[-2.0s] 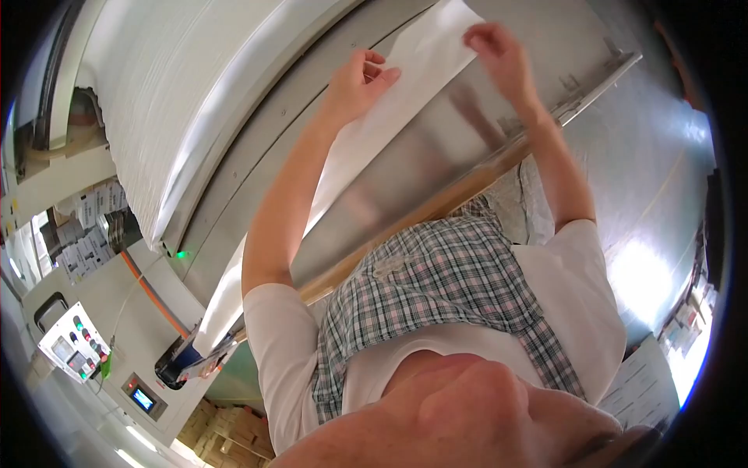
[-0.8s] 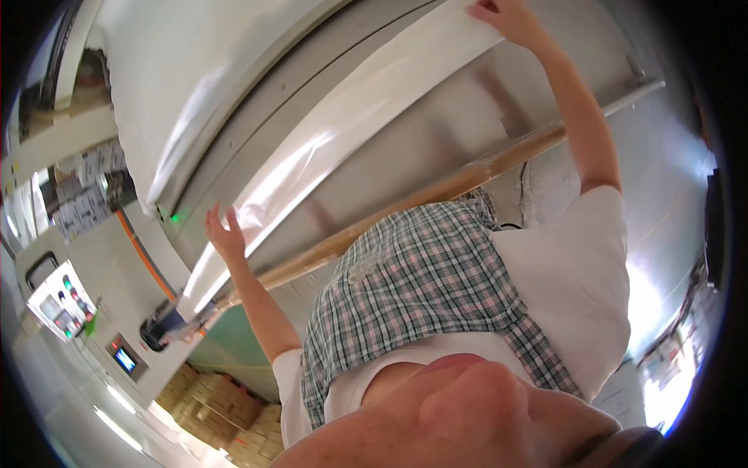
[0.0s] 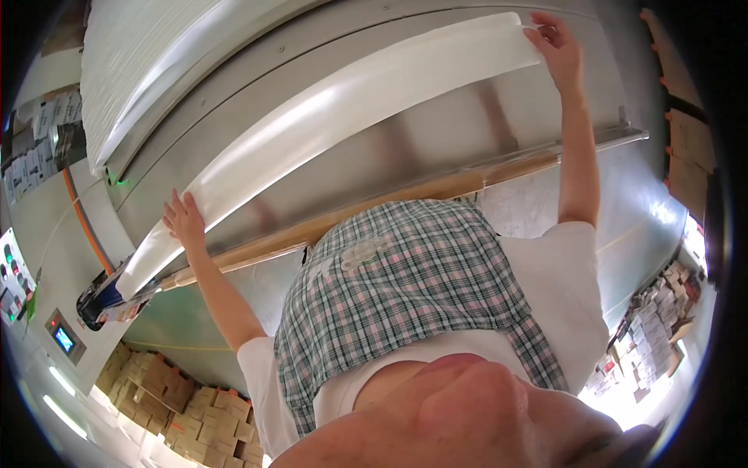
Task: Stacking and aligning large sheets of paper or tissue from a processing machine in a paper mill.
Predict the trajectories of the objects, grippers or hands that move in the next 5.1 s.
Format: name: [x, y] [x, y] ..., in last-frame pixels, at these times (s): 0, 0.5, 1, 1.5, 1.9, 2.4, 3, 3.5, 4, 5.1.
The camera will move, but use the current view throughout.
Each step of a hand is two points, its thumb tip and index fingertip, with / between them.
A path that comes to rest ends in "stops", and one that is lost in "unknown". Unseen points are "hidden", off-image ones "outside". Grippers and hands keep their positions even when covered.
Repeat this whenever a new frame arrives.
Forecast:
long white folded tissue stack: [310, 123] [314, 120] [308, 128] [304, 133] [307, 198] [301, 211] [267, 209] [214, 238] [120, 309] hidden
right hand: [530, 31]/[532, 15] [545, 28]/[553, 13] [545, 38]/[548, 21] [483, 53]/[472, 34] [454, 151]/[442, 84] [397, 178]/[338, 142] [434, 140]/[421, 113] [346, 141]/[354, 129] [152, 240]/[181, 219] [164, 368]/[164, 365]

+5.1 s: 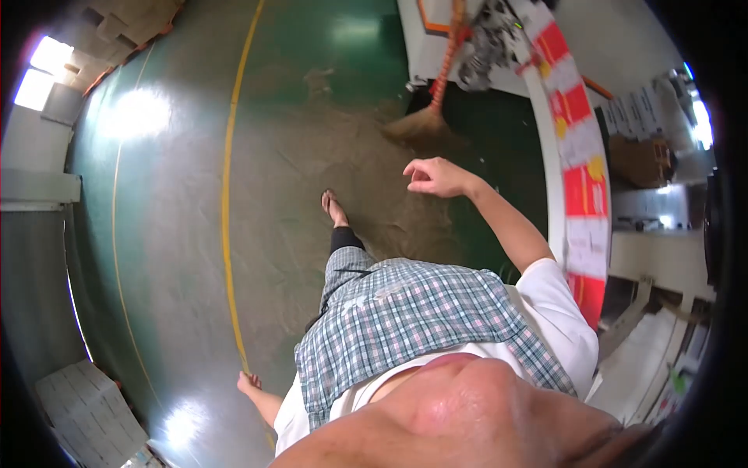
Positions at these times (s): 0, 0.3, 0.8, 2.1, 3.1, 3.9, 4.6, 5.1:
left hand: [244, 368]/[250, 372] [206, 194]/[207, 203] [231, 51]/[228, 57] outside outside outside outside unknown
right hand: [414, 188]/[412, 176] [411, 118]/[416, 122] [361, 22]/[362, 22] outside outside outside outside outside

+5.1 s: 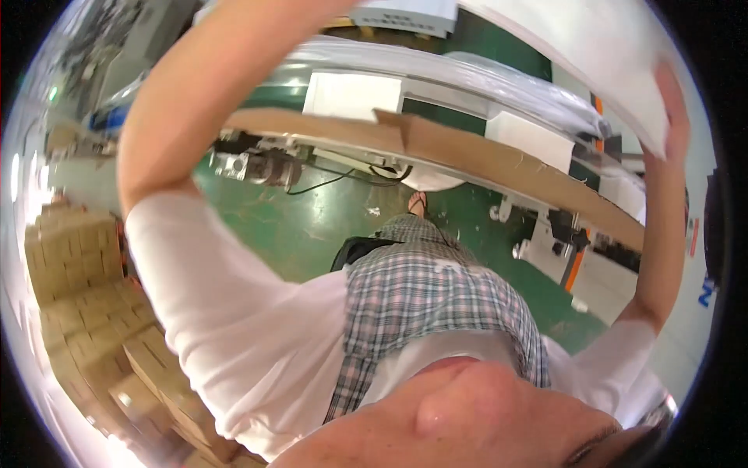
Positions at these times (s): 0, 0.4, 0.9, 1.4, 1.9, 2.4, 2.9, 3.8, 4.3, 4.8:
small white tissue bundle: [590, 47] [617, 269] [517, 365] [546, 416] [604, 383] [639, 371] [657, 353] [672, 341] [690, 314] [687, 321]
right hand: [653, 64]/[635, 45] [614, 363]/[617, 341] [536, 423]/[540, 414] [561, 452]/[565, 444] [617, 422]/[615, 420] [652, 402]/[650, 404] [670, 386]/[670, 383] unknown

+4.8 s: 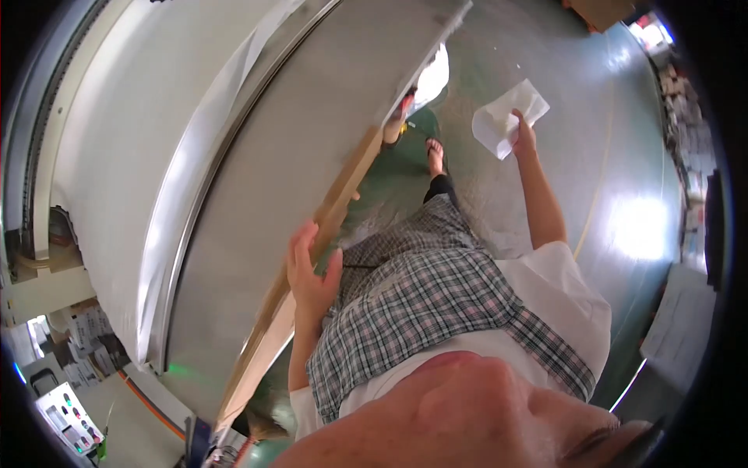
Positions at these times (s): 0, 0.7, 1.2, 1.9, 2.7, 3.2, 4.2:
small white tissue bundle: [508, 118] [401, 8] hidden hidden hidden hidden hidden
large clear plastic bag of tissue scraps: [431, 76] [431, 76] [431, 76] [392, 61] [440, 83] [440, 83] hidden
left hand: [335, 247]/[317, 222] [336, 163]/[345, 179] [328, 183]/[342, 195] [331, 167]/[342, 177] [321, 267]/[308, 262] [268, 387]/[263, 384] [150, 364]/[155, 357]
right hand: [516, 110]/[514, 109] [403, 9]/[413, 11] [400, 65]/[397, 57] [468, 58]/[469, 59] outside [290, 152]/[287, 152] [162, 320]/[160, 315]

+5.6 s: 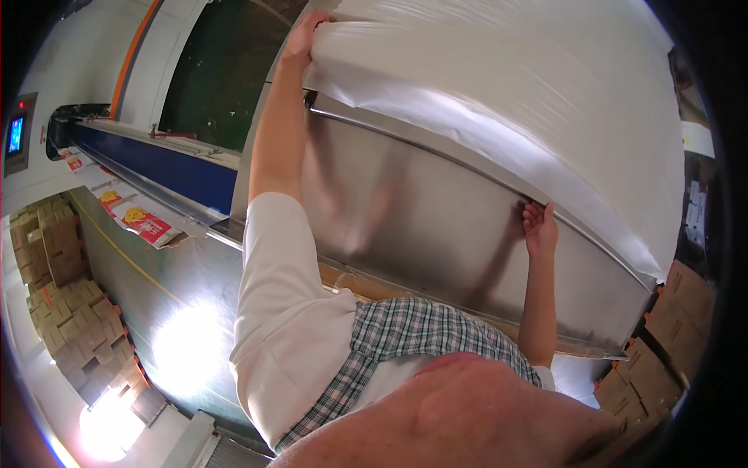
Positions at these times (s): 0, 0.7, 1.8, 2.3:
long white folded tissue stack: [491, 117] [507, 130] [577, 189] [579, 189]
left hand: [318, 12]/[327, 19] [449, 113]/[454, 62] [366, 90]/[383, 37] [362, 60]/[381, 21]
right hand: [552, 203]/[534, 203] [517, 169]/[509, 167] [642, 260]/[648, 226] [663, 265]/[668, 251]

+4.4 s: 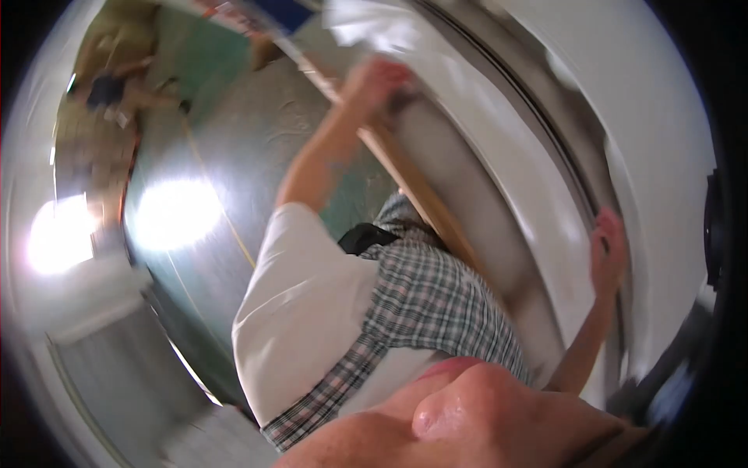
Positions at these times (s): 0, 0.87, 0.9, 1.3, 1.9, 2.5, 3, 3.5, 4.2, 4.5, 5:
long white folded tissue stack: [508, 158] [461, 85] [459, 86] [458, 97] [463, 96] [458, 111] [435, 103] [469, 177] [547, 256] [553, 270] [546, 259]
left hand: [374, 56]/[388, 62] outside outside [414, 57]/[423, 49] [365, 45]/[368, 50] [362, 45]/[367, 48] [403, 34]/[402, 31] [324, 26]/[330, 20] [442, 93]/[435, 78] [440, 89]/[431, 74] [437, 87]/[427, 73]
right hand: [600, 235]/[607, 212] [458, 61]/[460, 49] [456, 58]/[458, 46] [444, 54]/[440, 41] [404, 9]/[412, 12] [368, 8]/[384, 24] [438, 91]/[441, 70] [474, 200]/[486, 181] [574, 365]/[577, 357] [581, 384]/[585, 378] [583, 369]/[585, 367]

